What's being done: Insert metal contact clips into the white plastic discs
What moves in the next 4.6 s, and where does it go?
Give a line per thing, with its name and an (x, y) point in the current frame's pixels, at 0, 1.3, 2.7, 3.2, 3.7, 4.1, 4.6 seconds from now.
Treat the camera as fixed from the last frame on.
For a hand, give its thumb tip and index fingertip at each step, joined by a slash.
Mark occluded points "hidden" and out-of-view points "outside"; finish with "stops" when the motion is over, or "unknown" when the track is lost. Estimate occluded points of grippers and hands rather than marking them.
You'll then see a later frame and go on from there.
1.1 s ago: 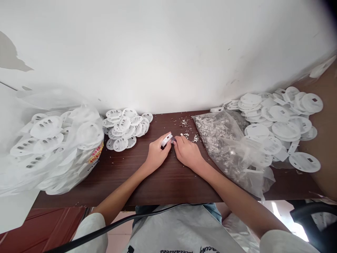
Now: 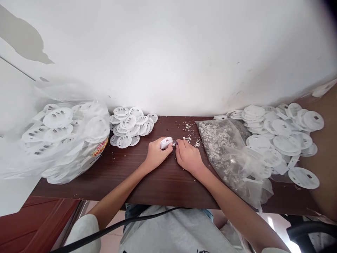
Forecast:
small blue-handled screwdriver: (176, 144) (176, 142) (184, 142) stops
right hand: (178, 146)/(177, 145) (178, 144)/(178, 141) (274, 171)/(276, 170) (281, 173)/(279, 164) (275, 167)/(274, 159) (271, 167)/(272, 157) (272, 168)/(271, 161)

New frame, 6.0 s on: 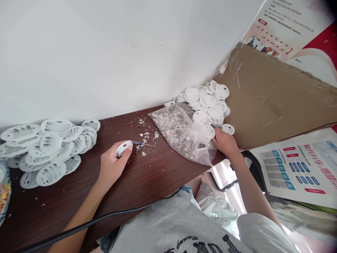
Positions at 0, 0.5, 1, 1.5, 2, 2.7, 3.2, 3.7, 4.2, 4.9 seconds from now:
left hand: (131, 147)/(130, 143) (131, 147)/(130, 143) (131, 147)/(130, 143) (132, 147)/(131, 144) (132, 148)/(131, 144) (131, 149)/(132, 146) (129, 149)/(131, 146) (128, 148)/(129, 146) (126, 148)/(122, 138) (133, 148)/(133, 136)
right hand: (211, 135)/(214, 135) (213, 134)/(213, 134) (214, 134)/(216, 135) (217, 135)/(219, 137) (222, 134)/(222, 138) (178, 114)/(185, 123) (148, 134)/(154, 136) (148, 134)/(148, 129) (148, 132)/(149, 132) (146, 130)/(140, 127)

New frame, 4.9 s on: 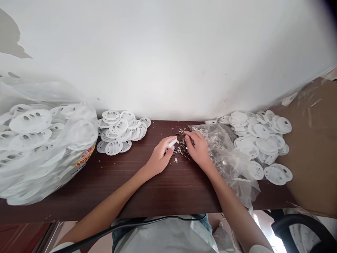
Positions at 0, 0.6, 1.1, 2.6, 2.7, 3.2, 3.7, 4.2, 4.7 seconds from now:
white plastic disc: (172, 143) (174, 148) (174, 147) (175, 151) (175, 151) (175, 152) (174, 151) (176, 154) (173, 153)
left hand: (175, 147)/(176, 138) (174, 155)/(172, 136) (175, 155)/(171, 137) (175, 156)/(175, 140) (175, 156)/(176, 140) (174, 157)/(176, 139) (174, 157)/(174, 140) (174, 160)/(177, 144) (172, 160)/(171, 142)
right hand: (189, 136)/(183, 133) (181, 142)/(180, 141) (179, 142)/(179, 142) (176, 145)/(176, 145) (175, 146)/(176, 145) (177, 145)/(177, 145) (176, 146)/(174, 148) (175, 149)/(176, 149) (177, 147)/(177, 148)

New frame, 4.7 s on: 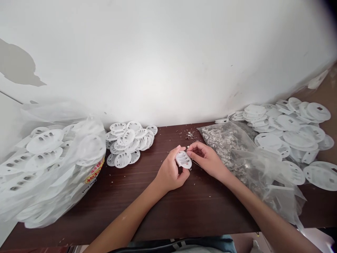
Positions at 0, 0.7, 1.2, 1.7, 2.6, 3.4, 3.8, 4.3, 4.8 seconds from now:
white plastic disc: (184, 160) (183, 161) (185, 160) (188, 159) (188, 165) (187, 165) (187, 165) (169, 144) (167, 142)
small blue-handled screwdriver: hidden hidden hidden hidden hidden hidden hidden (186, 163) (184, 156)
left hand: (184, 167)/(180, 147) (185, 169)/(180, 147) (186, 167)/(182, 147) (191, 166)/(185, 149) (184, 163)/(189, 162) (183, 163)/(189, 162) (185, 164)/(189, 160) (174, 149)/(172, 143) (174, 147)/(172, 142)
right hand: (187, 152)/(188, 153) (188, 156)/(188, 157) (189, 152)/(187, 151) (188, 151)/(184, 156) (188, 155)/(184, 161) (189, 156)/(183, 158) (189, 156)/(184, 159) (194, 153)/(199, 156) (182, 156)/(184, 155)

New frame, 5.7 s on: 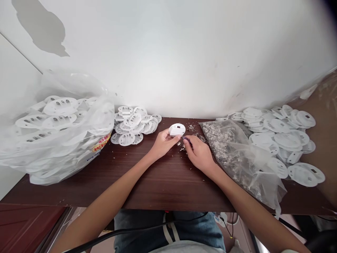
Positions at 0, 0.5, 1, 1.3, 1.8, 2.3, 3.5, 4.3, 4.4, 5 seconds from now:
white plastic disc: (177, 130) (178, 131) (180, 133) (180, 134) (182, 135) (185, 136) (182, 135) (182, 139) (183, 138) (167, 122)
small blue-handled screwdriver: (189, 141) (189, 142) (187, 141) (186, 141) hidden hidden hidden (195, 140) (197, 139) (187, 148)
left hand: (182, 136)/(181, 131) (183, 137)/(182, 133) (183, 139)/(182, 136) (182, 139)/(182, 137) (181, 141)/(184, 138) (182, 142)/(186, 141) (188, 141)/(183, 133) (180, 143)/(183, 137) (184, 147)/(185, 134) (170, 129)/(167, 112)
right hand: (186, 140)/(183, 139) (186, 142)/(184, 140) (186, 142)/(185, 141) (186, 143)/(185, 142) (185, 143)/(185, 143) (187, 142)/(186, 144) (190, 135)/(188, 135) (187, 138)/(193, 143) (189, 137)/(194, 142) unknown

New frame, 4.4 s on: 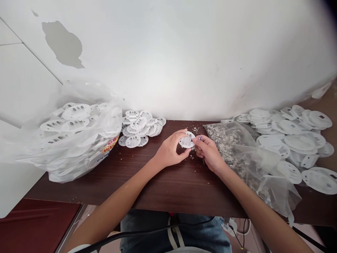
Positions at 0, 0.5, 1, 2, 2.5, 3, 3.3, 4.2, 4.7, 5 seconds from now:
white plastic disc: (187, 140) (171, 124) (141, 115) stops
small blue-handled screwdriver: (201, 141) (191, 150) (182, 156) hidden hidden (189, 147) (208, 141) (203, 143) (204, 141) (200, 144)
white plastic disc: hidden hidden hidden (279, 136) (281, 135) (207, 105) (182, 135) (179, 137) (183, 139) (185, 140)
left hand: (188, 149)/(188, 136) (174, 131)/(171, 114) (146, 115)/(138, 109) (286, 142)/(267, 133) (287, 138)/(275, 134) (212, 103)/(209, 103) (179, 128)/(183, 131) (177, 133)/(181, 134) (183, 143)/(184, 135) (186, 149)/(188, 140)

